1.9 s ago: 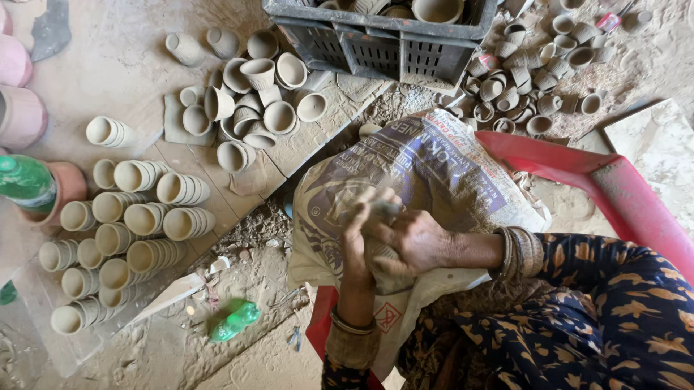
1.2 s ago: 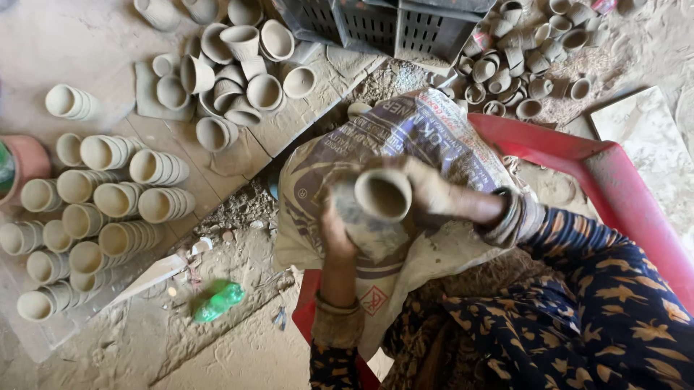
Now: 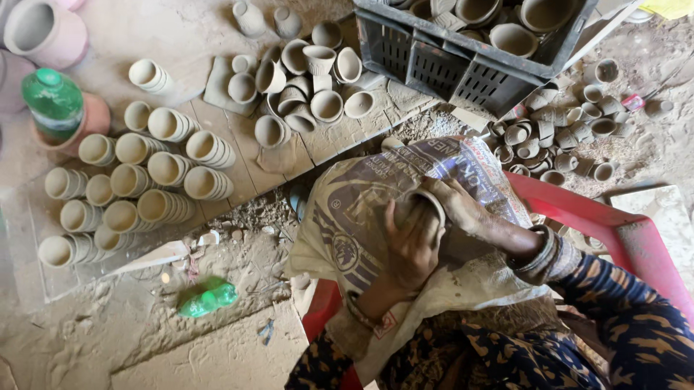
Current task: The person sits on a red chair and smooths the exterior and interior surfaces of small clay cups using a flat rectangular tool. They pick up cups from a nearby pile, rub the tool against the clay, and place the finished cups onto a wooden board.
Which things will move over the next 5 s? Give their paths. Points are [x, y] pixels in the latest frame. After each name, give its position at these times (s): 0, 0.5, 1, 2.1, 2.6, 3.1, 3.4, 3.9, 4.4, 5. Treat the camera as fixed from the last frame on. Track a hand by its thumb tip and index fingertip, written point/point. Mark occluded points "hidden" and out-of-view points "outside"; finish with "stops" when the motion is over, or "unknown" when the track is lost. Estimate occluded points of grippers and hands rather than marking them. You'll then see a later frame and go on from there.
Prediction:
small clay cup: [428, 209] [431, 226] [425, 215] [438, 220] [439, 232] [432, 215] [433, 229] [448, 194] [411, 203] [411, 214]
flat rectangular sandpaper piece: [406, 212] [396, 220] [406, 222] [415, 259] [430, 256] [419, 247] [397, 214] [357, 233] [354, 237] [358, 216]
left hand: [441, 233]/[432, 212] [438, 251]/[437, 231] [442, 237]/[435, 223] [419, 245]/[426, 242] [443, 254]/[436, 233] [428, 235]/[434, 223] [450, 269]/[448, 234] [346, 242]/[342, 223] [344, 249]/[341, 230] [371, 236]/[371, 213]
right hand: [425, 189]/[415, 193] [424, 198]/[414, 204] [427, 193]/[410, 196] [435, 213]/[425, 208] [442, 213]/[430, 211] [430, 213]/[424, 199] [421, 205]/[405, 214] [448, 199]/[432, 177] [428, 169]/[400, 185] [415, 182]/[399, 199]

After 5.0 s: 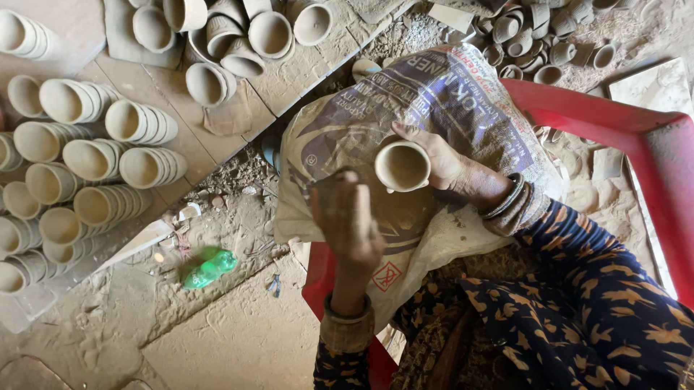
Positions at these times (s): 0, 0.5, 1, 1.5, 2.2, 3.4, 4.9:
small clay cup: [402, 167] [408, 176] [405, 176] [413, 168] [409, 174] [405, 180] [363, 200]
flat rectangular sandpaper piece: [340, 193] [407, 203] [391, 204] [340, 193] [412, 199] [396, 208] [337, 194]
left hand: [360, 214]/[356, 188] [421, 203]/[418, 181] [402, 208]/[407, 185] [348, 205]/[344, 186] [418, 204]/[418, 182] [404, 207]/[403, 197] [326, 201]/[341, 176]
right hand: [405, 128]/[387, 150] [394, 165]/[384, 159] [402, 152]/[391, 163] [411, 133]/[395, 154] [405, 157]/[395, 165] [402, 164]/[405, 168] [373, 224]/[357, 180]

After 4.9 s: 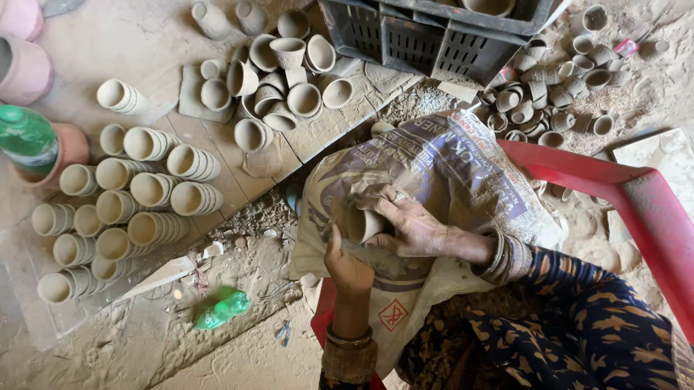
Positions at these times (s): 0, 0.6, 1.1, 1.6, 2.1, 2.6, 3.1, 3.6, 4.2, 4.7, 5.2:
small clay cup: [363, 222] [354, 235] [354, 248] [369, 223] [382, 200] [385, 202] [387, 202] [397, 197] [390, 205] [397, 198] [396, 204]
flat rectangular sandpaper piece: [342, 222] [336, 215] [344, 216] [349, 220] [373, 230] [352, 214] [377, 209] [379, 213] [382, 218] [370, 199] [369, 212]
left hand: [332, 227]/[345, 207] [332, 243]/[338, 223] [315, 222]/[346, 207] [322, 226]/[337, 208] [354, 228]/[355, 211] [351, 225]/[352, 192] [392, 225]/[374, 200] [392, 220]/[379, 202] [394, 226]/[377, 196] [382, 217]/[367, 192] [374, 211]/[367, 186]
right hand: [372, 244]/[359, 205] [348, 251]/[343, 230] [362, 266]/[354, 255] [382, 232]/[371, 224] [395, 218]/[388, 207] [397, 223]/[390, 211] [393, 223]/[386, 213] [399, 215]/[394, 206] [396, 222]/[385, 209] [401, 221]/[394, 211] [399, 225]/[391, 216]

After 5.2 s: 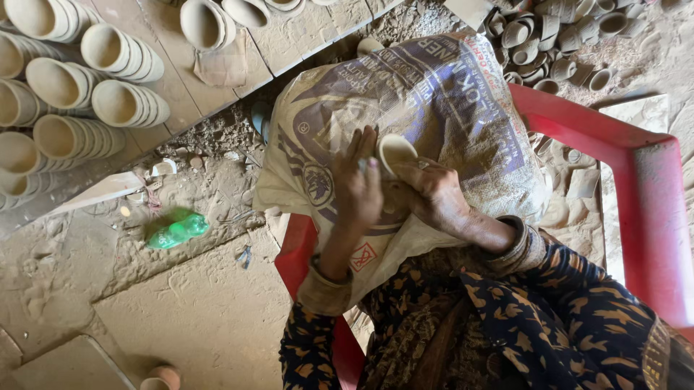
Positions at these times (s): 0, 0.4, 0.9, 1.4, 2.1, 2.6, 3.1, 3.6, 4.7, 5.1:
small clay cup: [397, 156] [391, 156] [385, 167] [393, 163] [371, 195] [379, 179] [388, 171] [379, 192] [404, 166] [405, 161]
flat rectangular sandpaper piece: [365, 163] [355, 160] [362, 183] [344, 175] [339, 169] [358, 171] [340, 169] [351, 155] [347, 161] [364, 181]
left hand: [371, 162]/[367, 131] [386, 177]/[374, 145] [339, 170]/[347, 146] [330, 181]/[330, 165] [336, 187]/[337, 142] [325, 164]/[353, 139] [335, 194]/[327, 163] [345, 160]/[348, 123] [345, 186]/[337, 169] [366, 207]/[360, 163]
right hand: [397, 181]/[390, 170] [395, 183]/[387, 171] [399, 194]/[391, 175] [416, 172]/[401, 154] [387, 212]/[383, 206] [392, 204]/[384, 195] [404, 195]/[397, 177] [398, 207]/[382, 205] [422, 186]/[421, 170] [427, 181]/[412, 153]

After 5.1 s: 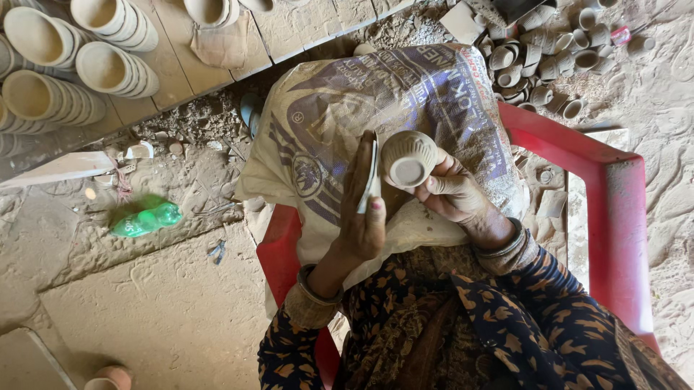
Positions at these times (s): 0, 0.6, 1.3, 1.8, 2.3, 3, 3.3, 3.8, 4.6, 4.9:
small clay cup: [409, 160] [410, 154] [407, 163] [396, 182] [464, 186] [482, 203] [490, 194] [489, 194] [479, 197] [478, 189]
flat rectangular sandpaper piece: [370, 175] [371, 161] [373, 186] [373, 201] [430, 228] [454, 220] [499, 210] [473, 192] [445, 174] [471, 183]
left hand: [370, 201]/[367, 157] [401, 195]/[395, 154] [401, 179]/[392, 142] [355, 177]/[378, 160] [489, 250]/[495, 208] [467, 179]/[476, 161] [511, 208]/[517, 164] [493, 206]/[501, 175] [446, 177]/[455, 177] [481, 203]/[480, 166]
right hand: [430, 181]/[417, 153] [416, 179]/[412, 165] [410, 186]/[403, 173] [414, 203]/[405, 189] [462, 210]/[453, 197] [489, 227]/[486, 213] [486, 211]/[481, 195] [483, 205]/[478, 188] [485, 218]/[478, 205] [482, 217]/[475, 200]

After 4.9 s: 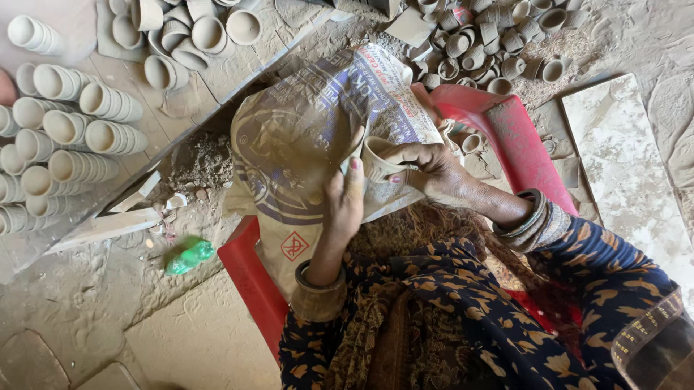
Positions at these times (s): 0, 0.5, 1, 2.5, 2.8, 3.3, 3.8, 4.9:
small clay cup: [382, 159] hidden hidden [392, 155] [403, 136] [379, 168] [384, 150] [378, 166]
flat rectangular sandpaper piece: [355, 152] [352, 148] [349, 143] [362, 132] [369, 147] [352, 138] [343, 153] [356, 180]
left hand: [363, 165]/[363, 137] [388, 172]/[382, 139] [348, 158]/[359, 140] [365, 153]/[376, 135] [361, 156]/[381, 143] [347, 159]/[367, 142] [307, 162]/[322, 135] [351, 178]/[333, 139]
right hand: [395, 183]/[381, 168] [395, 175]/[383, 165] [395, 176]/[384, 165] [396, 178]/[390, 173] [402, 170]/[396, 168] [395, 186]/[388, 187] [398, 159]/[385, 149] [382, 194]/[366, 179]

